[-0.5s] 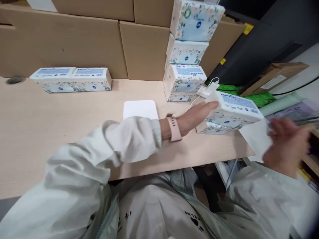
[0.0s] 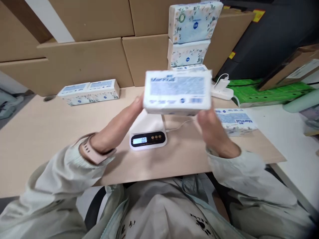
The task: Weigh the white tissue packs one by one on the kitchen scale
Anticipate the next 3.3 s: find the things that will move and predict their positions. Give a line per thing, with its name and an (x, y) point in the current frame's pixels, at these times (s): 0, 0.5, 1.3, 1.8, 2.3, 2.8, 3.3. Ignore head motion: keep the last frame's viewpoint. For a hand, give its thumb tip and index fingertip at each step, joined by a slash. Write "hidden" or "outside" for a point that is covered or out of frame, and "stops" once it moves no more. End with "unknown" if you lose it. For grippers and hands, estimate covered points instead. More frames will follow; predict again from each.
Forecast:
white Manhua tissue pack: (177, 92) (147, 113) stops
right hand: (199, 109)/(197, 84) (164, 116)/(165, 101) (171, 115)/(174, 114) stops

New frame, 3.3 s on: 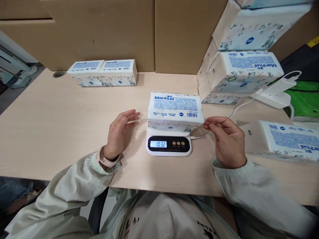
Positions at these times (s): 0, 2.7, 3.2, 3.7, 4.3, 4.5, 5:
white Manhua tissue pack: (281, 140) (286, 143) (245, 106) (172, 111) stops
left hand: (126, 114)/(135, 111) (292, 152)/(284, 147) (211, 106)/(229, 102) (138, 108)/(150, 103) (124, 105)/(136, 107) stops
right hand: (207, 121)/(208, 120) outside outside/(308, 101) (217, 113)/(201, 101) (233, 111)/(221, 109) (230, 111)/(220, 111) (219, 115)/(219, 114)

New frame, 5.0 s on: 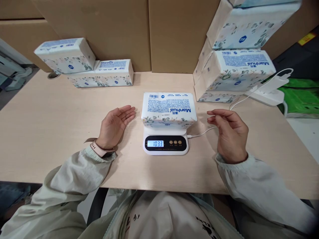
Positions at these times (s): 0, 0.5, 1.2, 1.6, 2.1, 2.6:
right hand: (214, 113)/(214, 112) (214, 114)/(213, 113) (213, 115)/(213, 113) (213, 115)/(212, 114) (210, 116)/(211, 115) (209, 117)/(209, 116)

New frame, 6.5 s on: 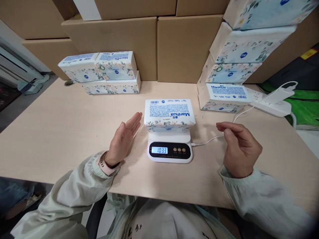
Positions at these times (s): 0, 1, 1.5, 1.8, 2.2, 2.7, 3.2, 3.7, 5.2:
white Manhua tissue pack: (169, 115) (169, 115) (169, 115) (169, 115) (169, 115) (169, 115) (169, 115) (169, 115) (64, 45)
left hand: (123, 119)/(141, 114) (124, 118)/(143, 115) (125, 119)/(143, 116) (126, 119)/(143, 115) (126, 120)/(143, 115) (126, 119)/(142, 115) (124, 120)/(141, 115) (125, 120)/(139, 113) (42, 41)/(51, 42)
right hand: (225, 129)/(220, 126) (224, 129)/(224, 124) (225, 130)/(225, 125) (227, 129)/(227, 124) (226, 130)/(225, 125) (224, 131)/(225, 125) (215, 136)/(207, 124) (210, 137)/(204, 121) (67, 25)/(82, 44)

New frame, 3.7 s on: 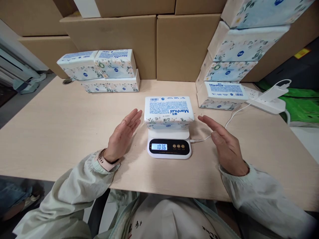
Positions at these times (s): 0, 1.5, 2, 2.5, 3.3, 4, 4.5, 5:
white Manhua tissue pack: (169, 112) (63, 43) stops
white Manhua tissue pack: (222, 96) (222, 96) (222, 96) (224, 94) (173, 112) stops
left hand: (125, 117)/(138, 110) (40, 39)/(49, 40) unknown
right hand: (208, 133)/(202, 117) (66, 22)/(81, 42) outside/(317, 40) (248, 90)/(237, 90) (221, 124)/(218, 113) (222, 126)/(224, 120) (223, 126)/(225, 120) (225, 125)/(229, 120)

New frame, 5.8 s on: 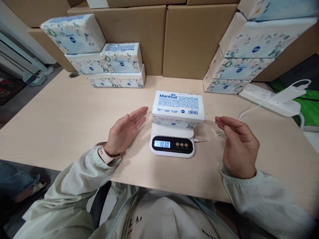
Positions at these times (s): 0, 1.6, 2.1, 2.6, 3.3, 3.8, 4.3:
white Manhua tissue pack: (279, 9) (279, 9) (215, 71) (175, 110) stops
left hand: (130, 112)/(145, 109) outside unknown

